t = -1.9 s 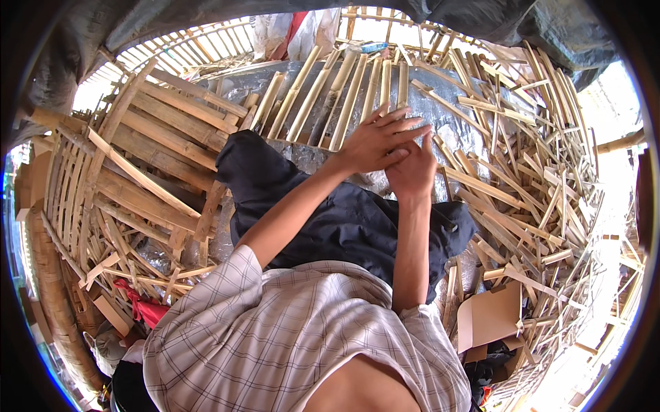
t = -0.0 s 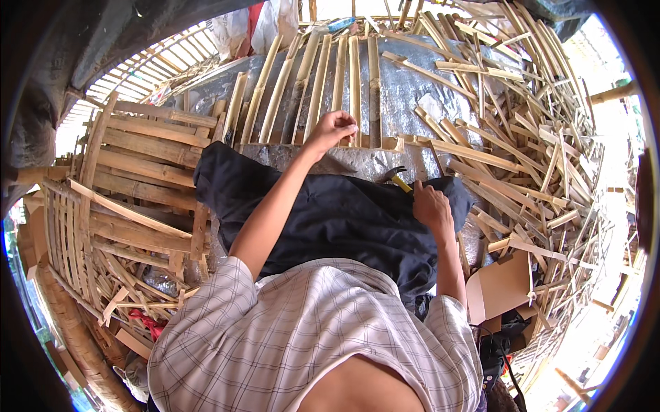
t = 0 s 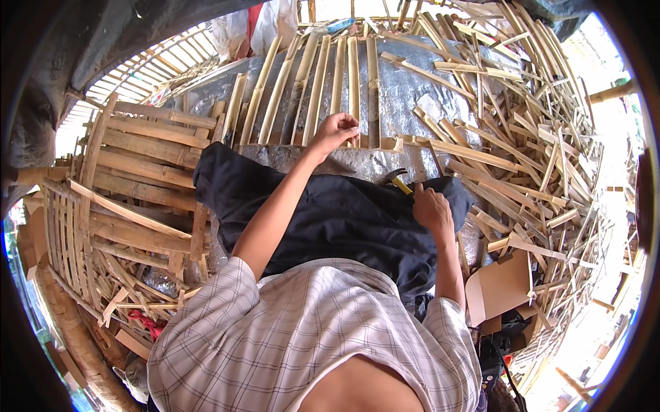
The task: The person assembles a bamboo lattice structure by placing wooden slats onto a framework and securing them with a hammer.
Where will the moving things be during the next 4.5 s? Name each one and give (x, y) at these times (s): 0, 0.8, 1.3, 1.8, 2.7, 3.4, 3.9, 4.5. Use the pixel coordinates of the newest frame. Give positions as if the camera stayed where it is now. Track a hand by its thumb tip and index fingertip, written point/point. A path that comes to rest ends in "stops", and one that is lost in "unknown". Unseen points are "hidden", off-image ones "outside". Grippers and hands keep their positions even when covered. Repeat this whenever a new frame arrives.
claw hammer with yellow and black handle: (403, 186) (447, 192) (417, 169) (424, 126) (412, 125) (400, 125) stops
left hand: (359, 130)/(358, 127) (373, 137)/(371, 135) (374, 139)/(370, 136) (282, 104)/(278, 103) (254, 106)/(250, 105) (250, 107)/(247, 105) (352, 135)/(349, 131) (359, 138)/(357, 135)
right hand: (419, 201)/(421, 194) (438, 226)/(447, 214) (409, 197)/(416, 193) (410, 144)/(421, 146) (398, 147)/(404, 149) (388, 147)/(394, 148) stops

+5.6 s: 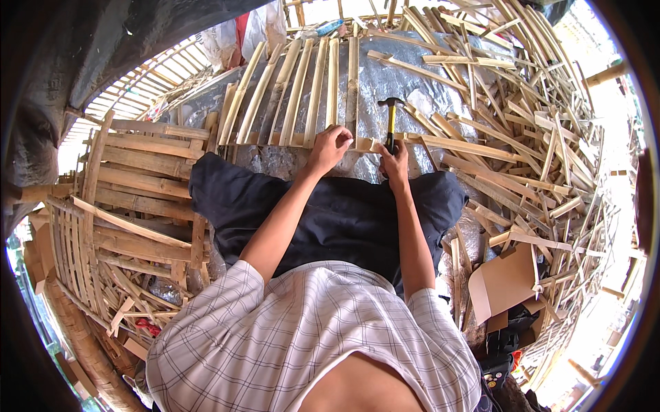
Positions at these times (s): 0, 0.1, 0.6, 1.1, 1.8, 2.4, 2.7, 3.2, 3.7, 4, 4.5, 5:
claw hammer with yellow and black handle: (391, 124) (391, 123) (393, 129) (378, 147) (378, 155) (372, 159) (376, 159) (377, 148) (372, 157) (376, 153) (375, 152) (370, 148)
left hand: (352, 139)/(349, 135) (352, 139)/(349, 135) (353, 139)/(350, 135) (355, 141)/(352, 138) (356, 142)/(353, 138) (353, 143)/(350, 135) (352, 148)/(352, 124) (352, 153)/(352, 124) stops
right hand: (379, 144)/(387, 146) (379, 144)/(387, 147) (386, 158)/(392, 156) (387, 184)/(394, 172) (385, 191)/(392, 180) (381, 194)/(386, 183) (381, 196)/(387, 185) (385, 187)/(390, 177) (385, 190)/(389, 179) (382, 191)/(387, 180) (389, 186)/(395, 175) (390, 182)/(395, 169)

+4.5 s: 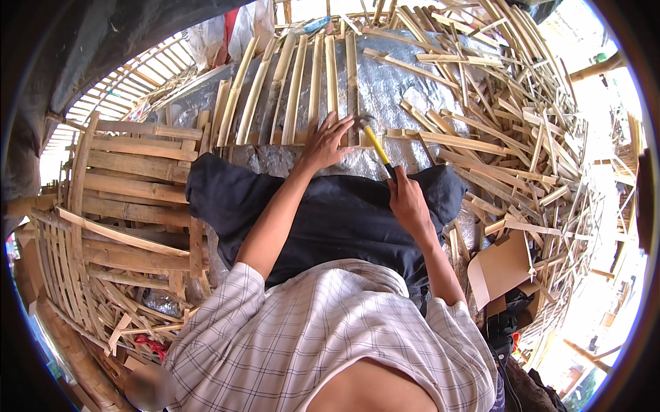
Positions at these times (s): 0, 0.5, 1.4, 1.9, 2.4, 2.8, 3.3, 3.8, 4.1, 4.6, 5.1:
left hand: (352, 149)/(351, 120) (353, 150)/(349, 122) (337, 140)/(341, 129) (336, 133)/(335, 130) (343, 135)/(343, 134) (343, 134)/(345, 133) (351, 134)/(348, 121) (350, 135)/(341, 124) stops
right hand: (393, 182)/(398, 171) (395, 178)/(398, 165) (386, 187)/(390, 183) (380, 191)/(385, 183) (382, 189)/(387, 186) (382, 189)/(387, 185) (383, 188)/(388, 185) (386, 184)/(392, 176) stops

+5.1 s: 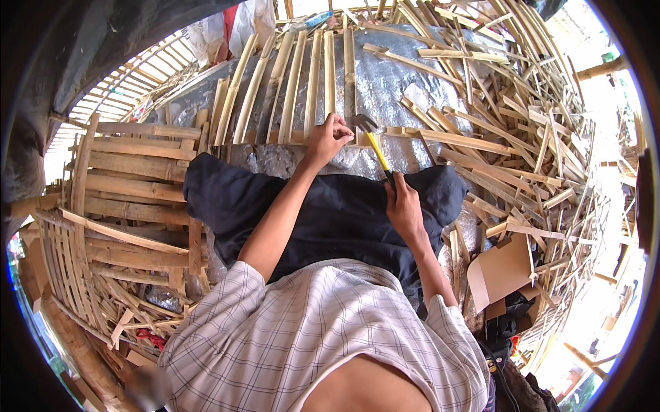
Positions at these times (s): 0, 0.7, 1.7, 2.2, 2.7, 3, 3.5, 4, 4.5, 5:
left hand: (352, 137)/(342, 125) (349, 142)/(348, 109) (349, 144)/(345, 118) (349, 143)/(349, 119) (345, 154)/(347, 118) (335, 153)/(350, 120) (339, 153)/(351, 122) (339, 151)/(352, 117) (354, 156)/(359, 113) (351, 155)/(358, 116)
right hand: (388, 185)/(392, 177) (392, 182)/(396, 173) (390, 181)/(395, 170) (391, 180)/(397, 177) (390, 182)/(399, 181) (388, 189)/(397, 188) (391, 183)/(400, 183) (386, 183)/(395, 183) (392, 183)/(401, 187) (390, 188)/(400, 191)

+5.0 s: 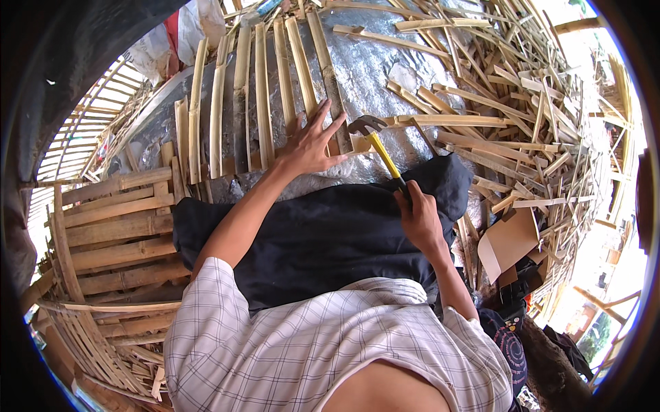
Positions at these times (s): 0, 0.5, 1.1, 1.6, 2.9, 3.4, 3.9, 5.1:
claw hammer with yellow and black handle: (384, 153) (383, 156) (374, 157) (388, 151) (379, 161) (389, 156) (402, 151) (401, 154)
left hand: (344, 158)/(344, 113) (344, 158)/(344, 113) (344, 163)/(343, 116) (340, 160)/(343, 117) (345, 162)/(344, 116) (326, 120)/(313, 90) (321, 120)/(313, 93) (341, 125)/(342, 98)

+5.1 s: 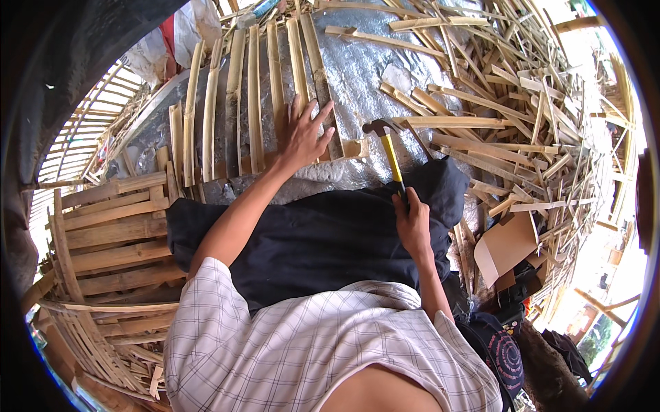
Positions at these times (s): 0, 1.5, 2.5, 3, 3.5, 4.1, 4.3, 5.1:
claw hammer with yellow and black handle: (392, 158) (386, 158) (382, 161) (380, 161) (371, 170) (384, 162) (373, 161) (378, 167)

